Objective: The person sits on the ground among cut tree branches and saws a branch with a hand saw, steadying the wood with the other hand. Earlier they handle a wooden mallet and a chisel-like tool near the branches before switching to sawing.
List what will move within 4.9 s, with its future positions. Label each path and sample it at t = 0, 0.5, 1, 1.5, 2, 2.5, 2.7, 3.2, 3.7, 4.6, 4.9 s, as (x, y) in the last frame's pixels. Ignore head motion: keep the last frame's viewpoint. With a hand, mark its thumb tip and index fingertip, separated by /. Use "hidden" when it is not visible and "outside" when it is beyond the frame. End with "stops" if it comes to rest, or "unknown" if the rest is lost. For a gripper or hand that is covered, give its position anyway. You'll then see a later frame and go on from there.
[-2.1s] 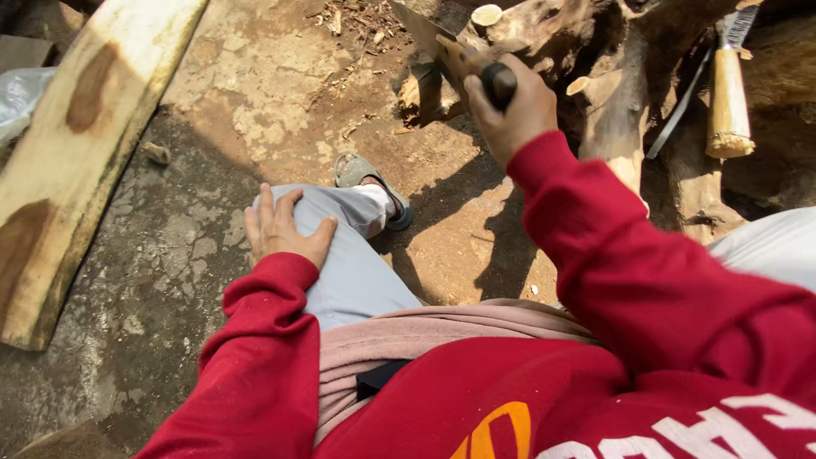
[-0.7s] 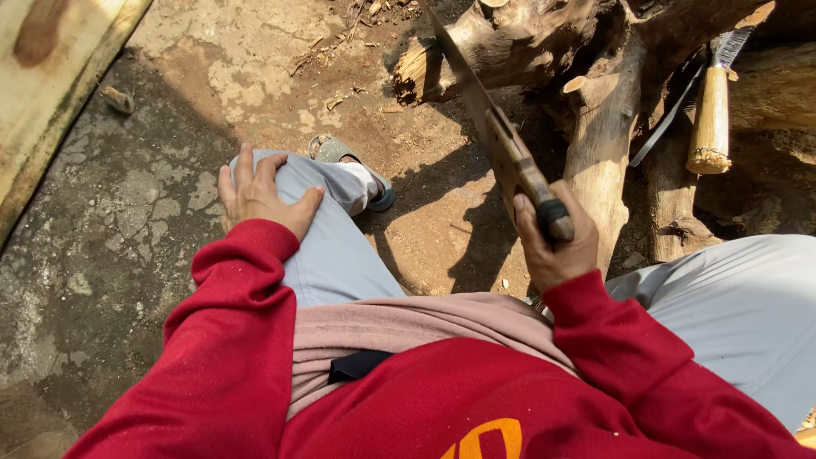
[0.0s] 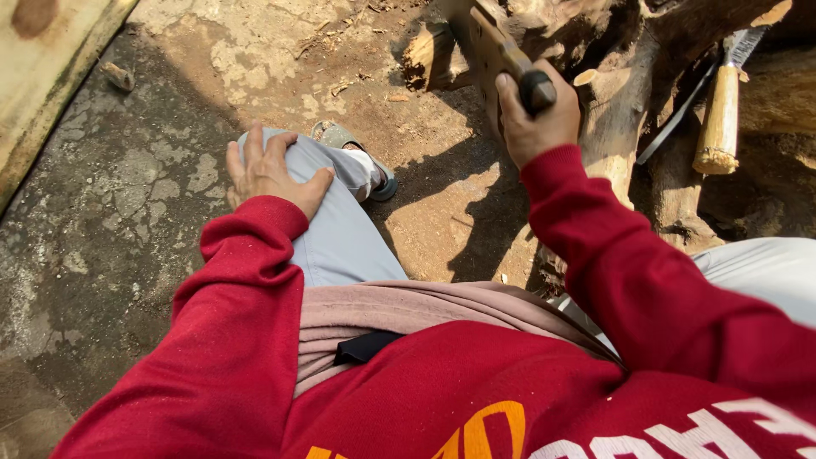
hand saw with wooden handle: (490, 46) (507, 98) (516, 119) (518, 113) (503, 63) (480, 21) (515, 107) (503, 77) (478, 30) (510, 80) (494, 57)
left hand: (327, 178)/(291, 140) (328, 179)/(294, 140) (329, 179)/(295, 140) (328, 180)/(295, 139) (328, 178)/(298, 139) (326, 177)/(307, 166) (327, 179)/(304, 171) stops
right hand: (506, 88)/(518, 106) (527, 151)/(534, 162) (539, 187)/(547, 189) (540, 170)/(546, 170) (521, 116)/(530, 118) (491, 57)/(498, 41) (536, 165)/(546, 171) (522, 132)/(533, 143) (498, 76)/(504, 79) (529, 127)/(541, 137) (515, 103)/(526, 116)

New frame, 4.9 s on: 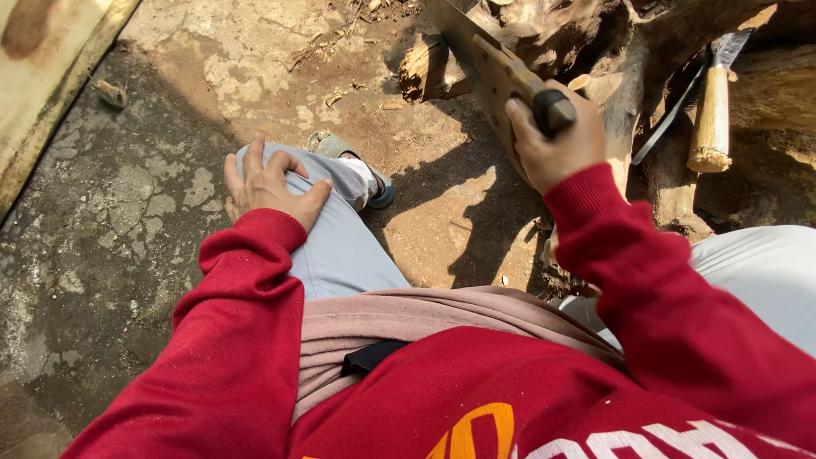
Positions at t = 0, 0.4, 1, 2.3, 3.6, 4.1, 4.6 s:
hand saw with wooden handle: (491, 64) (480, 62) (476, 49) (471, 43) (494, 80) (477, 44) (470, 25)
right hand: (513, 108)/(524, 121) (502, 111)/(510, 113) (498, 101)/(511, 115) (489, 101)/(499, 108) (512, 130)/(524, 136) (498, 95)/(509, 97) (483, 65)/(492, 62)

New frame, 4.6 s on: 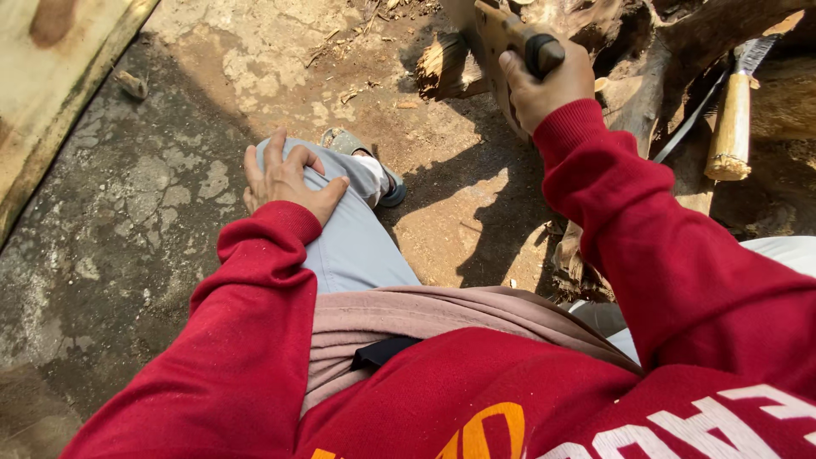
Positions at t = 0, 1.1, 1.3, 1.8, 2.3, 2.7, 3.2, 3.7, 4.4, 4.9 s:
hand saw with wooden handle: (495, 31) (490, 45) (504, 69) (485, 31) (486, 46) (530, 134) (517, 106) (499, 44) (528, 95) (499, 29)
left hand: (342, 187)/(317, 178) (340, 188)/(328, 176) (340, 190)/(327, 178) (341, 189)/(328, 176) (359, 199)/(347, 198) (343, 229)/(320, 194) (347, 218)/(323, 187) stops
right hand: (505, 71)/(514, 68) (509, 101)/(516, 100) (520, 126)/(530, 126) (498, 80)/(508, 84) (500, 102)/(506, 106) (553, 204)/(561, 205) (535, 160)/(543, 161) (516, 103)/(528, 109) (547, 156)/(558, 150) (518, 67)/(532, 60)

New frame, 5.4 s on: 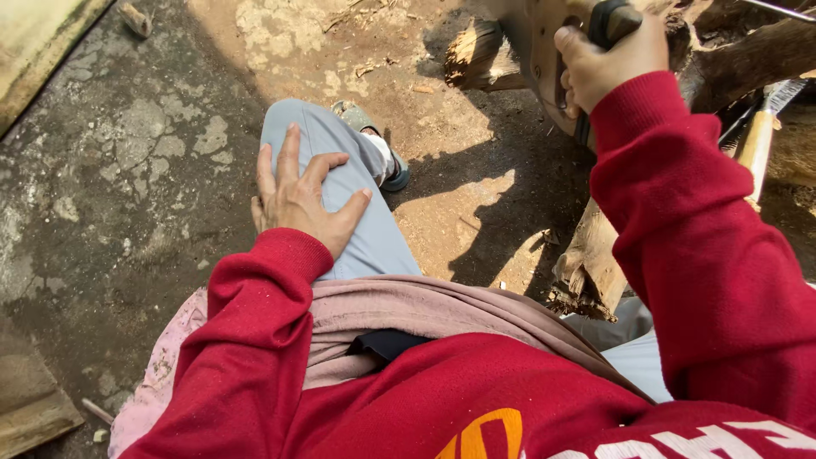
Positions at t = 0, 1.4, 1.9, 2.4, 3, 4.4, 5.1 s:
hand saw with wooden handle: (551, 41) (547, 87) (524, 45) (520, 40) (526, 62) (545, 86) (573, 137)
right hand: (560, 43)/(568, 31) (551, 147)/(559, 158) (530, 106)/(537, 112) (525, 109)/(530, 116) (532, 131)/(540, 139) (554, 143)/(563, 143) (587, 198)/(596, 187)

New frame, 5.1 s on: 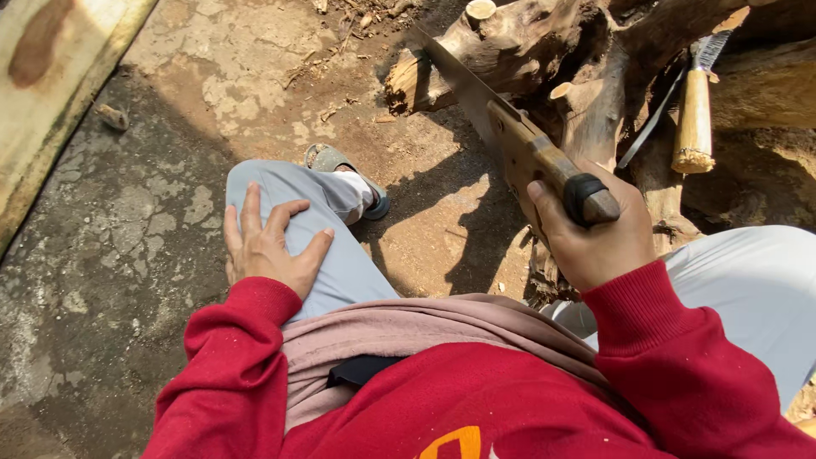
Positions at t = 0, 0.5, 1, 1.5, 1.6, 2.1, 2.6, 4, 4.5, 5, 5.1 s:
hand saw with wooden handle: (506, 130) (478, 81) (462, 55) (446, 38) (458, 56) (453, 48) (459, 76) (498, 121) (472, 81) (450, 41) (464, 73)
right hand: (532, 182)/(540, 170) (494, 111)/(500, 82) (481, 92)/(496, 79) (456, 60)/(468, 44) (473, 92)/(482, 77) (462, 83)/(471, 73) (479, 128)/(491, 131) (518, 171)/(526, 167) (491, 127)/(501, 120) (463, 87)/(473, 81) (485, 115)/(496, 106)

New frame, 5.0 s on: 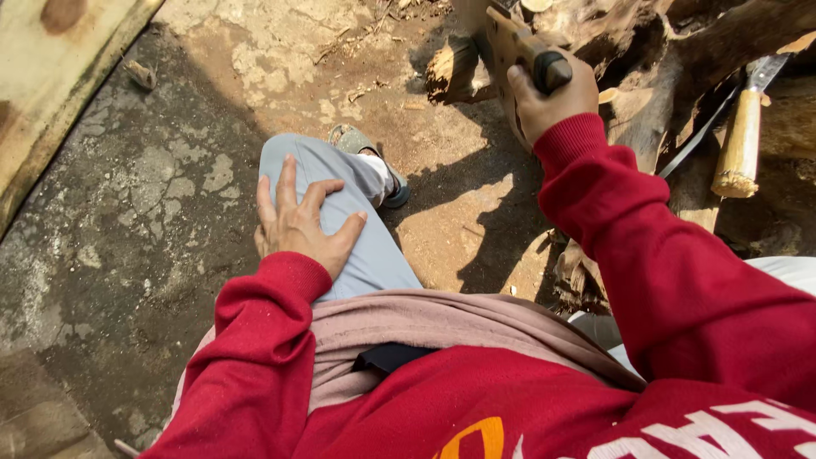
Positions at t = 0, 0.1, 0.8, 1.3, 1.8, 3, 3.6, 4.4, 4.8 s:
hand saw with wooden handle: (505, 41) (516, 75) (547, 122) (524, 75) (508, 48) (507, 56) (508, 55) (525, 75) (515, 59)
right hand: (512, 89)/(522, 84) (532, 121)/(543, 113) (564, 178)/(574, 161) (537, 119)/(548, 98) (516, 85)/(528, 76) (513, 111)/(522, 109) (510, 90)/(519, 85) (535, 117)/(547, 104) (520, 74)/(526, 75)

